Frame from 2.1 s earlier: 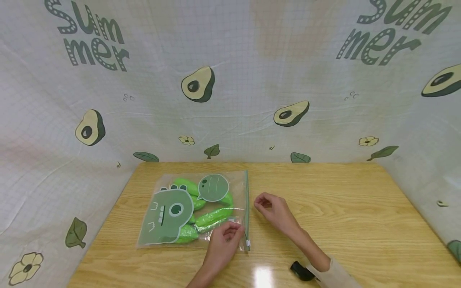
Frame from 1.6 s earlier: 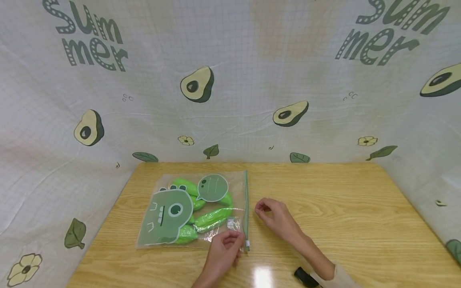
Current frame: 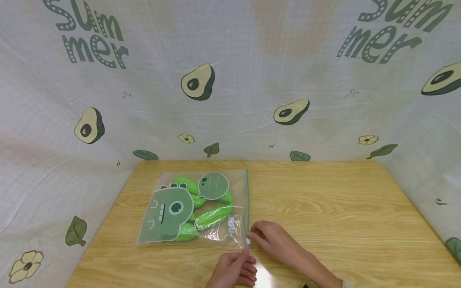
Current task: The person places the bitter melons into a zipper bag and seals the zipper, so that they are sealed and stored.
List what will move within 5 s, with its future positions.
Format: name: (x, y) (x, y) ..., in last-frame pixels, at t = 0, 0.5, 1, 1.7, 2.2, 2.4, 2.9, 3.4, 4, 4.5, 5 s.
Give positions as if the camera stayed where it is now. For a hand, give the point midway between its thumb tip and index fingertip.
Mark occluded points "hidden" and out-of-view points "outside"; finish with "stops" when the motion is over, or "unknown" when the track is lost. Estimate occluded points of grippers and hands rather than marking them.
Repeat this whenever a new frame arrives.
right hand: (250, 238) (249, 246) (250, 248) (250, 246) (251, 243) (250, 242) (250, 239) (250, 235) (250, 228) (251, 225) (251, 220)

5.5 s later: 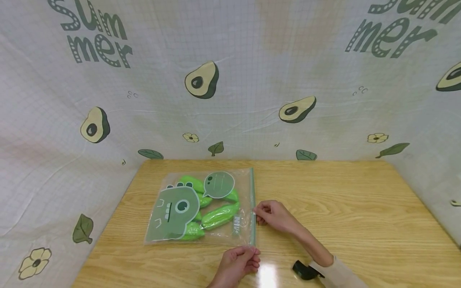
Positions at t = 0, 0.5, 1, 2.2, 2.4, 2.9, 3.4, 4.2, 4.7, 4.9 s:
right hand: (256, 217) (256, 213) (257, 209) (256, 199) (256, 197) (256, 194) (256, 191) (255, 186) (256, 182) (256, 180)

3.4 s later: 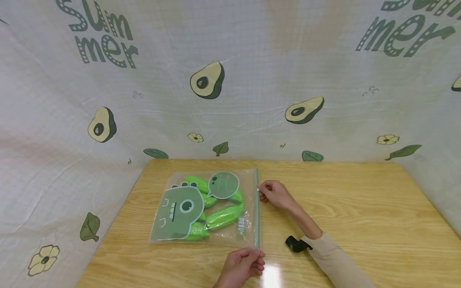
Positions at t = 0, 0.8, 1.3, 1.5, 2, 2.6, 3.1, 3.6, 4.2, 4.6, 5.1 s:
right hand: (260, 192) (260, 187) (261, 183) (261, 181) (261, 177) (261, 175) (262, 177) (266, 180) (271, 186) (277, 189) (285, 195)

